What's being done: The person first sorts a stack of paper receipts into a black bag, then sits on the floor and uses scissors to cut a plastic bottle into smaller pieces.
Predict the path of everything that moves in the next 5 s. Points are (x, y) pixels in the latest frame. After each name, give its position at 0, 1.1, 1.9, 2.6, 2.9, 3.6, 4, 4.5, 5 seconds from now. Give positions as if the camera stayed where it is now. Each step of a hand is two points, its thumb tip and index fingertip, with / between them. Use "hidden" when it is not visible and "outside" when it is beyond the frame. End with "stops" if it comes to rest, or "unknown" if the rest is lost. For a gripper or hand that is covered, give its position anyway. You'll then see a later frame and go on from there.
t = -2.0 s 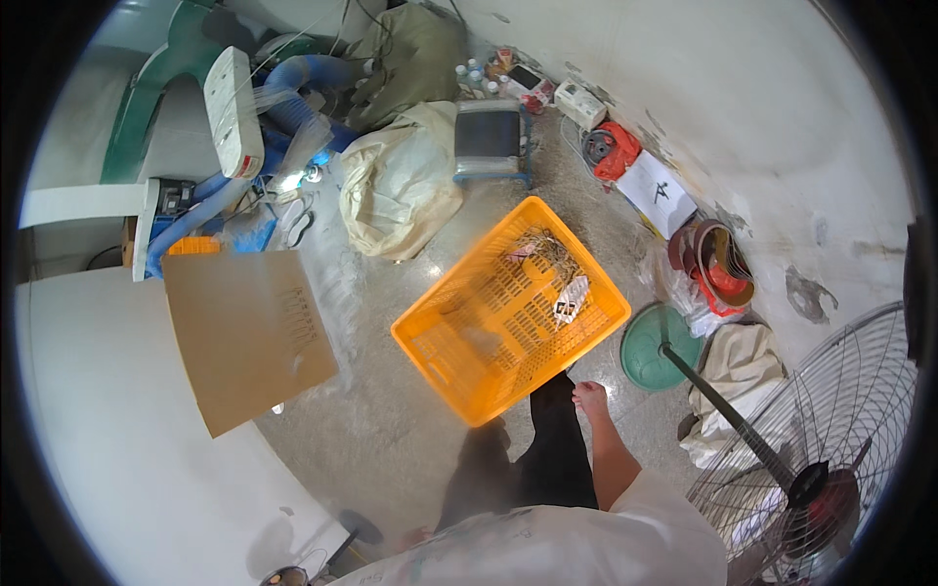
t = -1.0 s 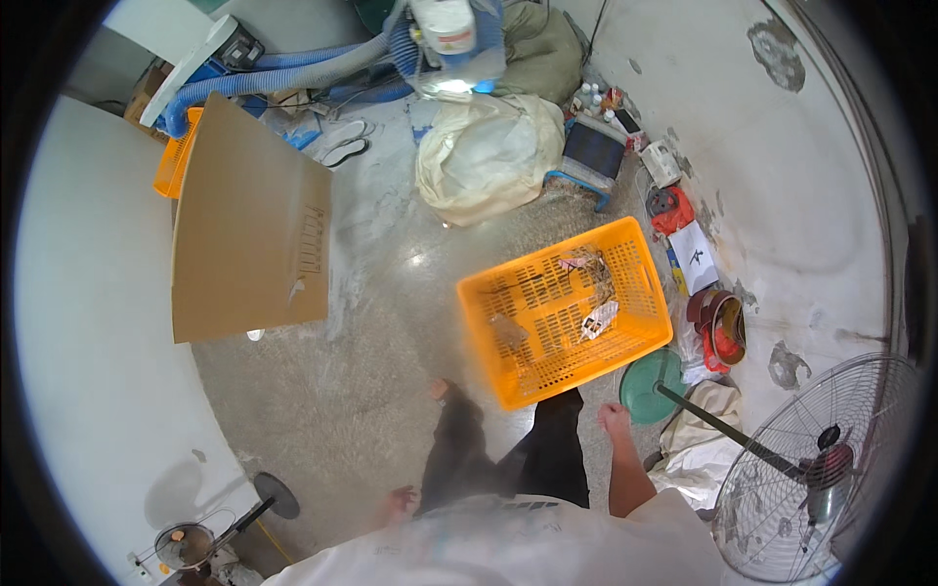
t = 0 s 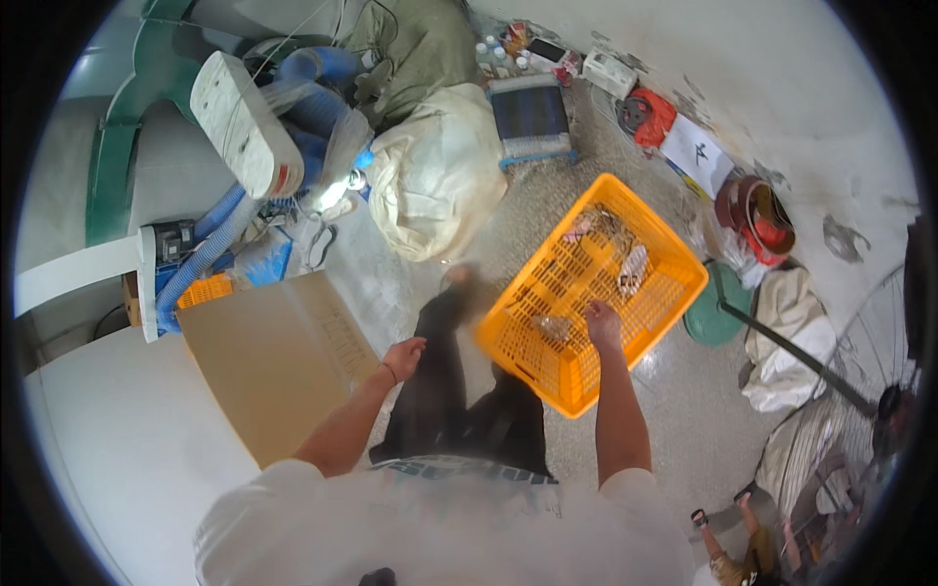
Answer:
scissors with red and blue handles: hidden (486, 96) (474, 157) (430, 487) (385, 519) (304, 540) (279, 487) (257, 444) (223, 422)
left hand: (419, 348)/(424, 341) (485, 102)/(479, 95) (477, 167)/(480, 160) (411, 488)/(426, 493) (335, 502)/(338, 500) (329, 534)/(328, 529) (329, 519)/(334, 519) (232, 475)/(234, 476) (216, 383)/(220, 380)
right hand: (589, 308)/(594, 305) (625, 197)/(636, 200) (551, 207)/(554, 203) (432, 461)/(428, 446) (384, 513)/(378, 497) (306, 537)/(311, 528) (284, 491)/(284, 481) (255, 452)/(257, 441) (214, 421)/(220, 416)

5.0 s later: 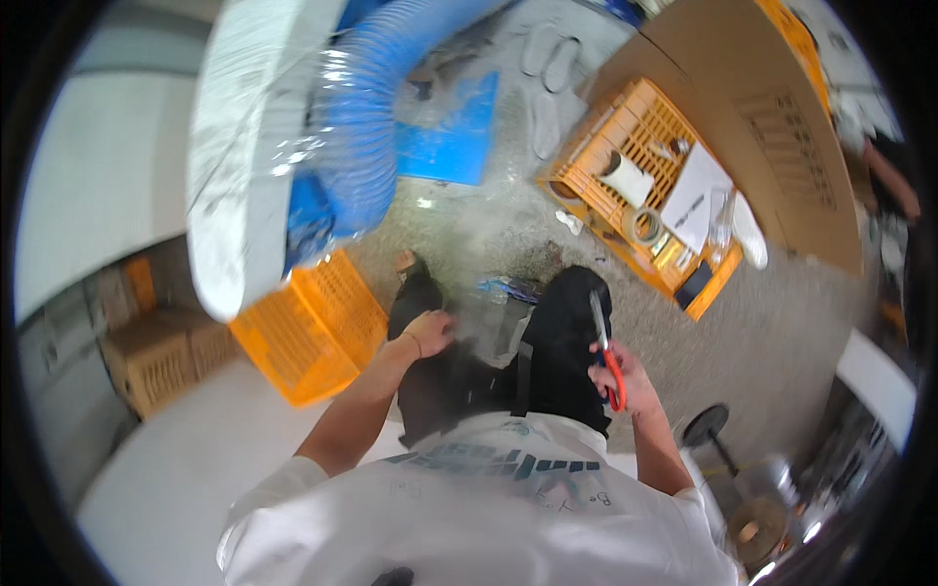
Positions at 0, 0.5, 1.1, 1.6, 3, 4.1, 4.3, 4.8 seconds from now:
scissors with red and blue handles: (607, 357) (573, 207) (603, 170) (576, 204) (563, 181) (468, 250) stops
small tape-wrapped cylindrical grinding head: hidden hidden (327, 214) (327, 214) (433, 245) (443, 240) stops
left hand: (454, 336)/(453, 328) (471, 316)/(474, 293) (464, 247)/(464, 237) (326, 215)/(311, 210) (422, 245)/(434, 223) (452, 242)/(437, 222) stops
right hand: (594, 373)/(593, 350) (573, 222)/(584, 197) (612, 172)/(617, 157) (501, 177)/(498, 157) (568, 168)/(578, 156) (468, 269)/(473, 230) (467, 265)/(474, 228) (475, 250)/(474, 233)

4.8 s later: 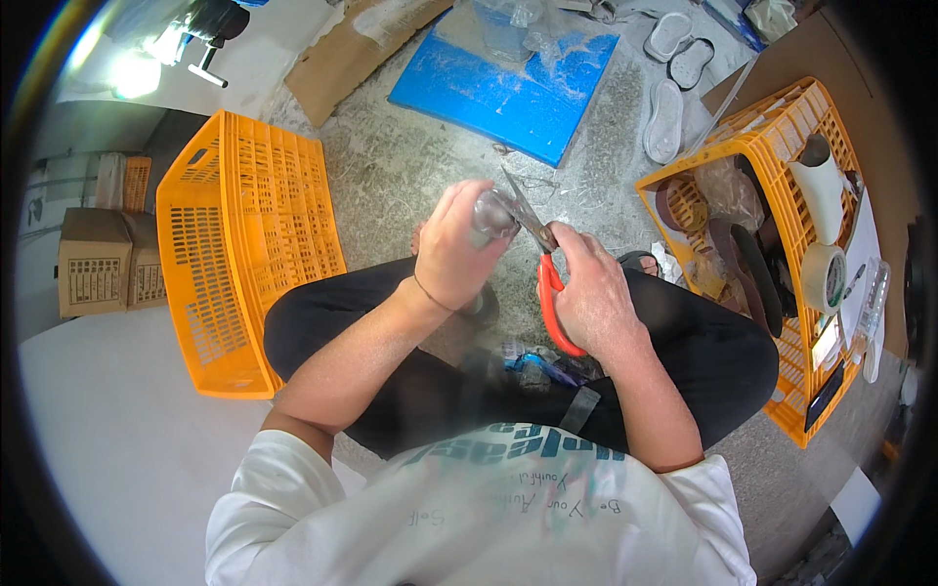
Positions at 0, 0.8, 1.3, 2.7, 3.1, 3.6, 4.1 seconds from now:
small tape-wrapped cylindrical grinding head: (494, 214) (493, 203) (493, 210) (485, 202) (486, 196) (500, 209) (495, 201)
right hand: (547, 266)/(555, 231) (516, 277)/(555, 213) (545, 267)/(555, 235) (548, 253)/(550, 226) (537, 255)/(551, 210) (534, 270)/(560, 198) (551, 247)/(554, 216)

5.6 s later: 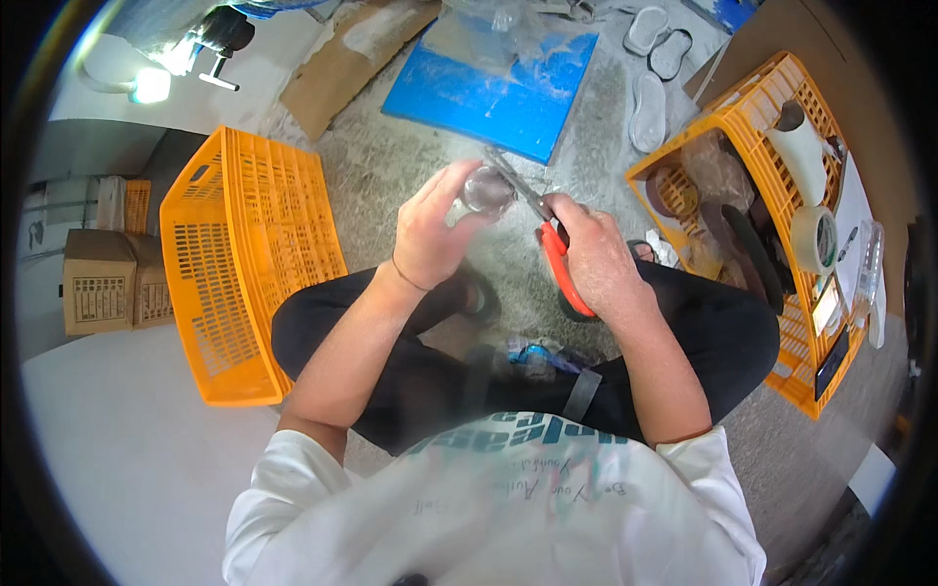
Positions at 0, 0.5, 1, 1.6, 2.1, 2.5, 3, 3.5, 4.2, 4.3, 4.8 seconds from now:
right hand: (552, 235)/(553, 204) (517, 249)/(549, 179) (546, 244)/(552, 191) (555, 232)/(550, 201) (562, 228)/(550, 198) (553, 229)/(546, 195) (508, 261)/(548, 176) (517, 258)/(548, 189) (518, 250)/(539, 178) (519, 255)/(540, 182) (552, 232)/(551, 203)

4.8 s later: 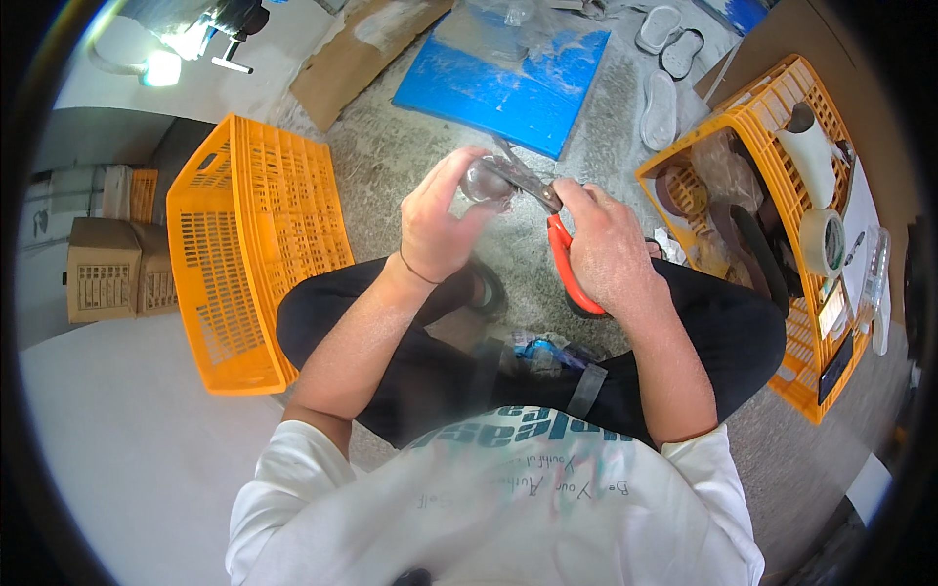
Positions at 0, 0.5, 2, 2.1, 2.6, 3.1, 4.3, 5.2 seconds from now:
right hand: (564, 224)/(563, 195) (545, 235)/(559, 185) (539, 228)/(558, 184) (528, 234)/(554, 182) (538, 245)/(558, 183) (554, 226)/(556, 206) (547, 225)/(550, 198) (537, 228)/(549, 192)

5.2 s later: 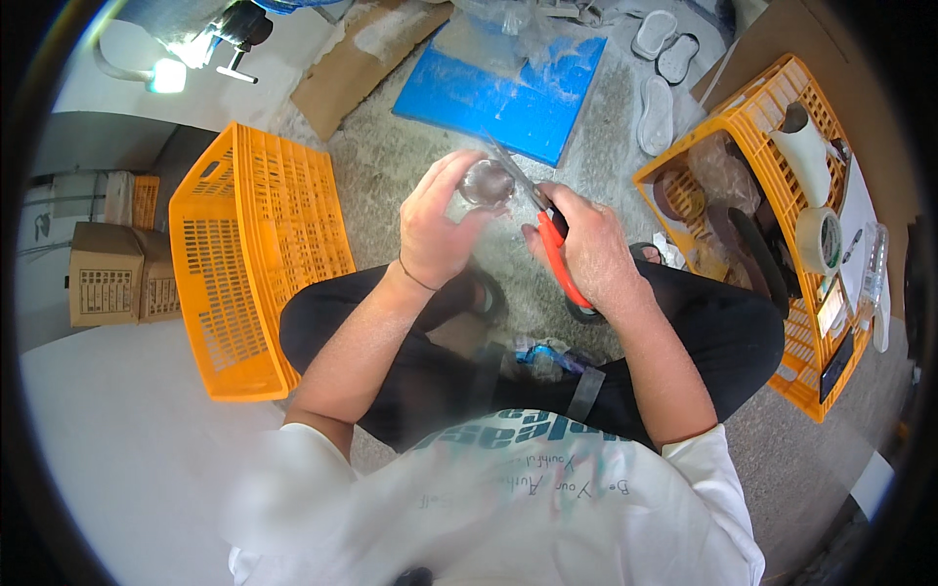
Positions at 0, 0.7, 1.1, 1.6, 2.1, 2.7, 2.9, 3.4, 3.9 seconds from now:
scissors with red and blue handles: (544, 212) (562, 207) (557, 217) (560, 220) (564, 217) (538, 213) stops
small tape-wrapped cylindrical grinding head: (487, 182) (489, 183) (491, 195) (492, 197) (493, 191) (479, 188) (484, 197) (475, 190) (468, 188)
left hand: (493, 203)/(478, 152) (496, 207)/(482, 153) (488, 216)/(487, 164) (491, 224)/(481, 170) (491, 228)/(481, 163) (501, 208)/(470, 162) (499, 207)/(475, 170) (495, 204)/(470, 169) (490, 199)/(469, 168)
right hand: (535, 234)/(547, 198) (538, 236)/(556, 179) (541, 250)/(558, 186) (571, 228)/(564, 201) (571, 228)/(565, 205) (535, 239)/(538, 193) (538, 250)/(541, 187) (544, 222)/(546, 200) (541, 223)/(544, 200)

